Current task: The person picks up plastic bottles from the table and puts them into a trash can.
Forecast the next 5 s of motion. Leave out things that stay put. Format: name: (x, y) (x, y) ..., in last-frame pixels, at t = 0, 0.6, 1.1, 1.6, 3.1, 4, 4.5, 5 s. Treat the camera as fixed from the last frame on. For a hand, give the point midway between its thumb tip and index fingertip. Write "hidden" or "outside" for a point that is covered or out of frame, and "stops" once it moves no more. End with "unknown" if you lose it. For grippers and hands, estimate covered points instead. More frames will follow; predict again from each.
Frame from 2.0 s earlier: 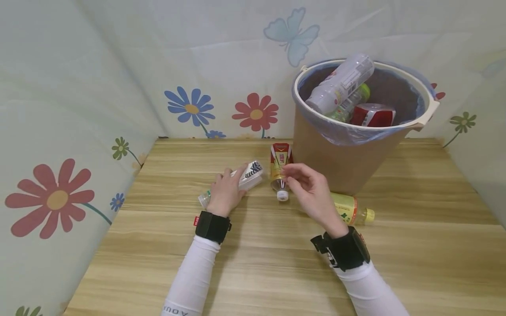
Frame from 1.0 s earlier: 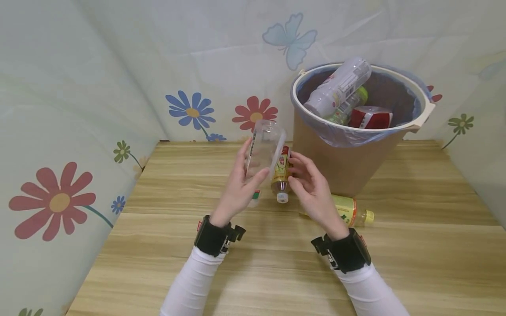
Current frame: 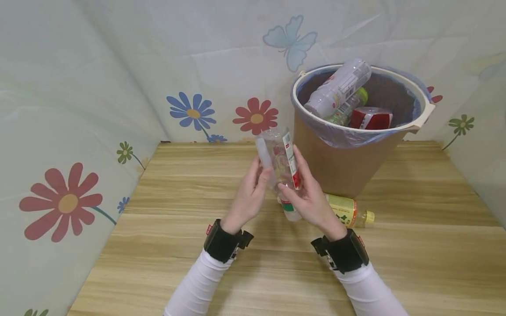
clear square plastic bottle: (282, 170) (282, 173) (281, 172) (304, 119) (329, 103) stops
left hand: (273, 157) (261, 156) (256, 156) (269, 150) (281, 157) (279, 157) (290, 161) (291, 170)
right hand: (289, 166) (285, 170) (287, 167) (315, 110) (370, 74) (306, 164) (302, 178) (302, 182)

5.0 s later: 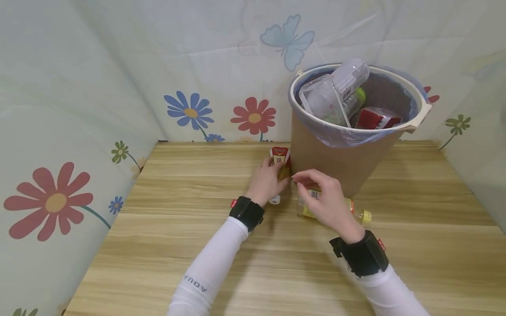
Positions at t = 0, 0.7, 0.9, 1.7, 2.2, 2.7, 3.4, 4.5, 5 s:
red and gold label bottle: (279, 169) (257, 192) (257, 194) (258, 194) (258, 191) (253, 165) (276, 165) (288, 172) (291, 172)
left hand: (288, 170) (256, 190) (255, 191) (262, 194) (260, 190) (256, 168) (276, 166) (275, 169) (269, 165)
right hand: (299, 182) (289, 185) (287, 186) (290, 185) (292, 184) (300, 176) (296, 170) (293, 173) (300, 168)

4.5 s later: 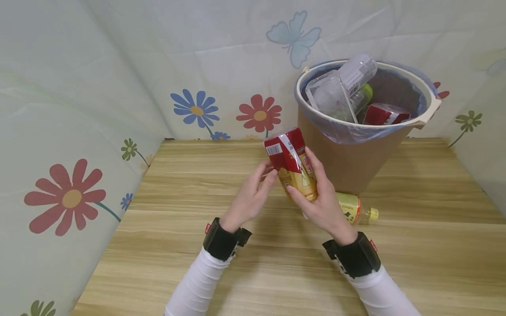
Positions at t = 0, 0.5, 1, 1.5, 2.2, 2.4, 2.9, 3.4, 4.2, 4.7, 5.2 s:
red and gold label bottle: (294, 169) (297, 168) (330, 114) (398, 46) (383, 84) stops
yellow label bottle with yellow cap: (344, 206) (344, 206) (344, 206) (344, 206) (344, 206) (344, 206) (344, 206) (344, 206) (344, 206) (336, 203) (323, 221)
left hand: (281, 166) (275, 162) (282, 155) (288, 156) (290, 159) (290, 160) (286, 160) (288, 176) (279, 196) (271, 199) (269, 202)
right hand: (300, 169) (306, 164) (344, 114) (411, 44) (401, 51) (396, 54) (364, 92) (322, 151) (314, 191) (331, 203) (321, 218)

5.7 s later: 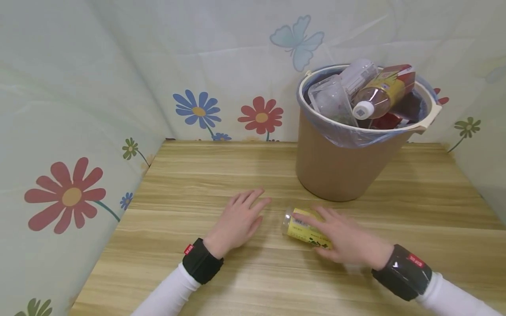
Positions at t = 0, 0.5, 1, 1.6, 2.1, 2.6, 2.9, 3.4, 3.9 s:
yellow label bottle with yellow cap: (318, 232) (317, 235) (315, 233) (311, 220) (311, 201) (333, 140) (378, 92) (425, 74) (420, 89)
left hand: (270, 207) (271, 208) (273, 208) (270, 200) (274, 194) (284, 189) stops
right hand: (306, 229) (309, 235) (308, 228) (310, 210) (314, 190) (345, 134) (392, 86) (448, 65) (419, 78)

